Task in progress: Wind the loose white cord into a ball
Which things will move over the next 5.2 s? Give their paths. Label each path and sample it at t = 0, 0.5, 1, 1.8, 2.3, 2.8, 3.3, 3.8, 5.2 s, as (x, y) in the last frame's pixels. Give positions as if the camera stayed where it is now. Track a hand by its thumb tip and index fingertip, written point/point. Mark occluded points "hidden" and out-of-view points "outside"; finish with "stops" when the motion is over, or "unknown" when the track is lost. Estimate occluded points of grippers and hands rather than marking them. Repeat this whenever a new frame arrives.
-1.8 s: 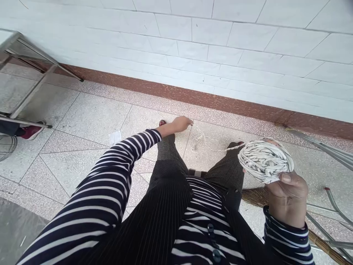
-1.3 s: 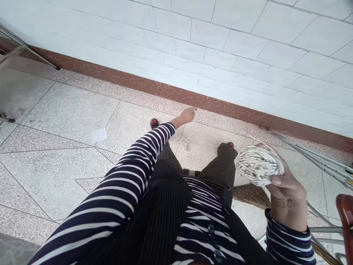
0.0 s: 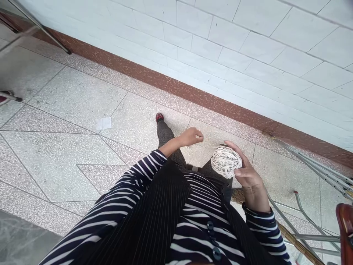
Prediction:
ball of white cord: (226, 161) (224, 159) (223, 161) (224, 161) (226, 166) (227, 172) (238, 159) (210, 147) (233, 182)
loose white cord: hidden (209, 150) (216, 140) (214, 139) (212, 140) (212, 144) (209, 146) (203, 155) (200, 147)
left hand: (204, 137)/(203, 142) (216, 153)/(221, 147) (212, 138)/(213, 142) (207, 136)/(206, 139) (203, 135)/(202, 138) (202, 139)/(199, 141) (199, 150)/(198, 156) (206, 156)/(204, 161) (188, 143)/(189, 143)
right hand: (232, 170)/(226, 142) (229, 166)/(223, 144) (229, 171)/(223, 144) (228, 173)/(223, 147) (232, 177)/(226, 151) (233, 181)/(227, 158) (237, 168)/(242, 148) (205, 151)/(209, 141) (240, 183)/(221, 167)

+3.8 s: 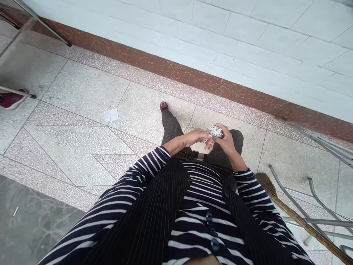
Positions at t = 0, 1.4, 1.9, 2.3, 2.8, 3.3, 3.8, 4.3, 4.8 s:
ball of white cord: (216, 132) (240, 166) (270, 181) (274, 178) (268, 173) (265, 167) (268, 169) (264, 166) (272, 168)
loose white cord: (208, 140) (206, 134) (216, 119) (225, 126) (225, 95) (221, 105) (237, 88) (212, 105) (226, 112)
left hand: (212, 141)/(209, 146) (193, 129)/(194, 130) (199, 104)/(200, 105) (213, 109)/(216, 110) (216, 77)/(219, 78) (213, 86)/(218, 88) (228, 72)/(232, 75) (207, 83)/(213, 86) (219, 95)/(223, 100)
right hand: (210, 137)/(214, 126) (249, 167)/(227, 151) (293, 197)/(263, 162) (292, 190)/(266, 159) (285, 190)/(261, 154) (282, 180)/(258, 147) (282, 184)/(261, 152) (281, 181)/(256, 148) (290, 180)/(265, 146)

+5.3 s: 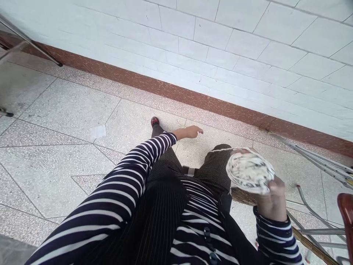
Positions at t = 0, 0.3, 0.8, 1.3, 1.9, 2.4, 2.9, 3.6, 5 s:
ball of white cord: (250, 172) (230, 157) (227, 165) (226, 164) (223, 167) (224, 167) (222, 170) (215, 169) (221, 171)
loose white cord: (215, 150) (179, 132) (213, 136) (209, 146) (212, 147) (211, 153) (215, 154) (207, 157) (207, 147)
left hand: (197, 134)/(204, 135) (217, 145)/(219, 148) (208, 133)/(203, 141) (217, 152)/(219, 151) (209, 143)/(206, 151) (215, 155)/(223, 151) (212, 154)/(215, 153) (205, 158)/(199, 162) (200, 144)/(199, 147)
right hand: (259, 171)/(239, 148) (238, 158)/(225, 140) (232, 167)/(220, 148) (230, 167)/(221, 147) (228, 171)/(218, 153) (229, 170)/(219, 152) (228, 172)/(217, 154) (222, 173)/(211, 157) (228, 176)/(216, 155)

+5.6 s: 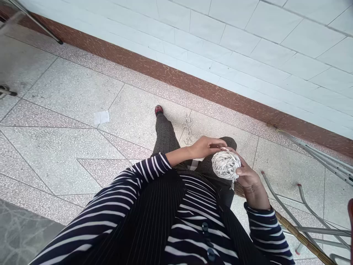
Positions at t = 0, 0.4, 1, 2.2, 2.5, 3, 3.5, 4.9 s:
ball of white cord: (226, 165) (223, 166) (227, 158) (233, 123) (210, 147) (214, 154) (228, 158) (268, 153)
loose white cord: (188, 126) (220, 146) (211, 145) (216, 137) (206, 137) (206, 142) (207, 139) (206, 136)
left hand: (224, 152)/(226, 150) (217, 143)/(212, 147) (213, 150)/(207, 157) (211, 145)/(204, 153) (203, 137)/(199, 143) (204, 143)/(204, 145) (200, 144)/(200, 135) (191, 137)/(190, 139)
right hand: (232, 170)/(224, 149) (231, 174)/(223, 153) (233, 168)/(229, 146) (224, 129)/(238, 117) (210, 148)/(209, 139) (215, 155)/(212, 146) (235, 159)/(224, 143) (281, 155)/(279, 147)

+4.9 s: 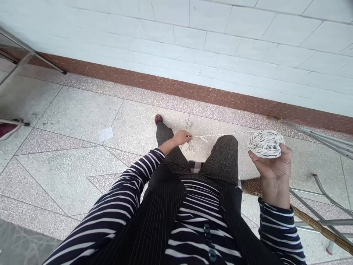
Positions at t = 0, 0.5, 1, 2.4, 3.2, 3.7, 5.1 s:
ball of white cord: (266, 144) (288, 143) (310, 149) (289, 151) (297, 148) (298, 135) (263, 131)
loose white cord: (205, 137) (205, 120) (205, 90) (214, 126) (210, 125) hidden (230, 123)
left hand: (191, 139)/(191, 141) (178, 119)/(179, 122) (178, 76)/(179, 82) (195, 121)/(196, 124) (197, 119)/(198, 123) unknown
right hand: (279, 143)/(277, 136) (308, 147)/(299, 135) (341, 155)/(327, 136) (315, 155)/(306, 140) (328, 154)/(316, 139) (330, 139)/(324, 117) (281, 131)/(275, 116)

